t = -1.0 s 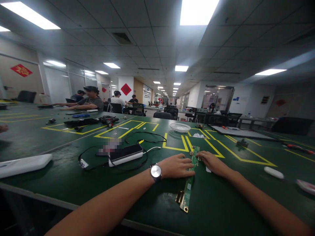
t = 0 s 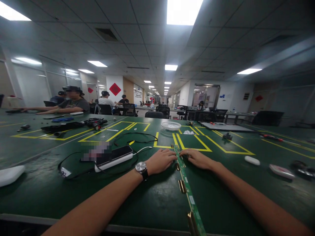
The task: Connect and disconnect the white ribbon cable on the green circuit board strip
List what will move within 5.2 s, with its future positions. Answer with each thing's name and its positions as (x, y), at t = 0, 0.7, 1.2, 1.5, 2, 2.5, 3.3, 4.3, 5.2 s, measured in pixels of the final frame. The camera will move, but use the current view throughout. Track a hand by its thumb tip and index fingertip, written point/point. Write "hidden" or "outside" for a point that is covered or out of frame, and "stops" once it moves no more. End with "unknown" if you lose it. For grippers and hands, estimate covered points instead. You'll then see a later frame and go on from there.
green circuit board strip: (186, 182) (187, 184) (187, 183) (187, 183) (187, 184) (186, 184) (184, 175) (183, 182) (185, 184)
white ribbon cable: (199, 165) (201, 166) (202, 169) (201, 170) (196, 168) (195, 167) (199, 165) hidden (201, 172)
right hand: (190, 158)/(179, 156) (191, 158)/(187, 156) (188, 159)/(183, 154) (186, 159)/(181, 154) (185, 159)/(180, 155) (185, 158)/(181, 157) (191, 154)/(183, 154) (188, 160)/(176, 158) (186, 160)/(184, 159)

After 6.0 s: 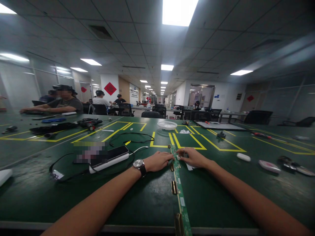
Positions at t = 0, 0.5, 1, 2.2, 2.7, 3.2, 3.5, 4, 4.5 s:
green circuit board strip: (178, 182) (178, 182) (173, 168) (180, 182) stops
white ribbon cable: (190, 167) (194, 164) (194, 164) (194, 164) (194, 166) (188, 168) (188, 168) (190, 167) (197, 157)
left hand: (168, 162)/(176, 161) (168, 155)/(170, 157) (168, 160)/(171, 159) (169, 163)/(175, 161) (170, 163)/(175, 161) (170, 163)/(175, 161) (170, 163)/(175, 161) (169, 163)/(175, 161) (167, 158)/(173, 156)
right hand: (180, 158)/(176, 154) (181, 156)/(174, 159) (189, 152)/(183, 153) (187, 154)/(180, 150) (183, 157)/(179, 152) (179, 159)/(175, 155) (179, 159)/(175, 154) (179, 159)/(173, 155) (182, 157)/(174, 158)

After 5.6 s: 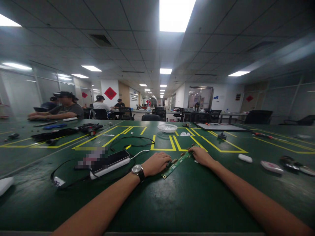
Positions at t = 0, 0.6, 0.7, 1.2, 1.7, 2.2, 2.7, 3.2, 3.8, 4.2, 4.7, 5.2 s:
green circuit board strip: (177, 163) (178, 158) (178, 158) (181, 153) (186, 151) (190, 150) (172, 181) (172, 189) stops
white ribbon cable: (196, 161) (196, 161) (196, 161) (196, 161) (196, 161) (196, 161) (196, 161) (215, 166) (202, 168) (197, 171) (190, 173) (185, 170)
left hand: (167, 164)/(173, 163) (165, 157)/(170, 156) (165, 157)/(170, 156) (166, 158)/(170, 158) (168, 162)/(169, 160) (167, 161)/(169, 159) (169, 161)/(172, 157) (173, 168)/(175, 164) stops
right hand: (196, 154)/(188, 152) (196, 153)/(191, 152) (196, 153)/(191, 152) (198, 151)/(195, 152) (203, 151)/(203, 154) (199, 148)/(201, 153) (179, 166)/(173, 162) (205, 155)/(207, 155) (191, 159)/(189, 156) (184, 161)/(184, 161) (180, 161)/(179, 161) (178, 161)/(177, 161)

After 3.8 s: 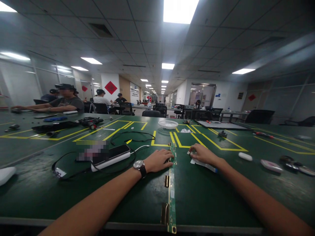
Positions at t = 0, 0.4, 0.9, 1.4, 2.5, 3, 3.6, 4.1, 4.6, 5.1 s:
green circuit board strip: (172, 184) (172, 183) (172, 183) (171, 183) (184, 149) (188, 148) stops
white ribbon cable: (203, 165) (199, 168) (191, 169) (187, 166) (215, 163) stops
left hand: (173, 164)/(175, 158) (174, 164)/(175, 158) (174, 164)/(175, 158) (173, 164)/(175, 159) (172, 155)/(173, 154) (173, 162)/(176, 160) (172, 163)/(175, 161) (172, 164)/(175, 161) (175, 160)/(178, 156) (176, 162)/(176, 159)
right hand: (191, 156)/(189, 153) (185, 157)/(184, 157) (180, 157)/(179, 157) (179, 156)/(177, 157) (199, 148)/(198, 149) (203, 146)/(203, 149) (203, 148)/(202, 148) (203, 148)/(201, 149) (196, 147)/(192, 147) (206, 159)/(203, 157)

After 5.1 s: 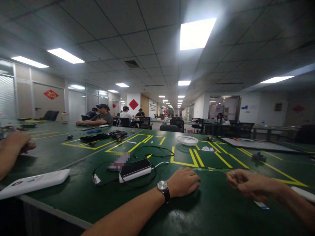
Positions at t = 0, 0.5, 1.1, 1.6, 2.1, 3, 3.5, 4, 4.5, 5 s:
green circuit board strip: (214, 170) (214, 170) (215, 171) (194, 199) (193, 201) (197, 206) stops
white ribbon cable: (259, 203) (259, 203) (259, 203) (259, 203) (250, 195) (216, 200) (213, 201) (214, 201) (216, 201) (236, 188)
left hand: (200, 187)/(200, 183) (200, 190)/(200, 186) (198, 183)/(199, 180) (197, 189)/(199, 176) (198, 190)/(199, 181) (198, 192)/(198, 181) (199, 192)/(198, 183) (198, 192)/(200, 185) (197, 192)/(200, 183) (191, 175)/(194, 170)
right hand: (240, 189)/(234, 186) (232, 170)/(231, 169) (220, 174)/(217, 173) (204, 192)/(196, 189) (237, 181)/(238, 182) (204, 184)/(202, 183) (202, 184)/(201, 184) (200, 184)/(196, 180) (201, 185)/(200, 184) (205, 183)/(194, 182)

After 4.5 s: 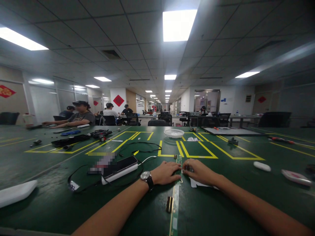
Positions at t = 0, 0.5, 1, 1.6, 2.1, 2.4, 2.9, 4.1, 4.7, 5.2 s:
green circuit board strip: (176, 193) (176, 192) (192, 156) (192, 156) (200, 156) (201, 157) (201, 156) (173, 193) stops
white ribbon cable: (198, 184) (214, 169) (214, 169) (214, 169) (214, 169) (214, 169) (214, 169) (216, 170) (203, 183) (202, 183)
left hand: (182, 179)/(185, 171) (176, 165)/(179, 159) (176, 168)/(180, 164) (177, 173)/(181, 168) (178, 175)/(182, 170) (178, 175)/(182, 170) (178, 173)/(182, 168) (180, 175)/(179, 167) stops
right hand: (185, 172)/(184, 171) (188, 170)/(179, 170) (212, 158)/(210, 159) (210, 158)/(209, 158) (213, 157)/(212, 157) (213, 158)/(212, 157) (207, 156)/(208, 156) (212, 161)/(214, 162) (190, 172)/(187, 172) (188, 172)/(186, 171)

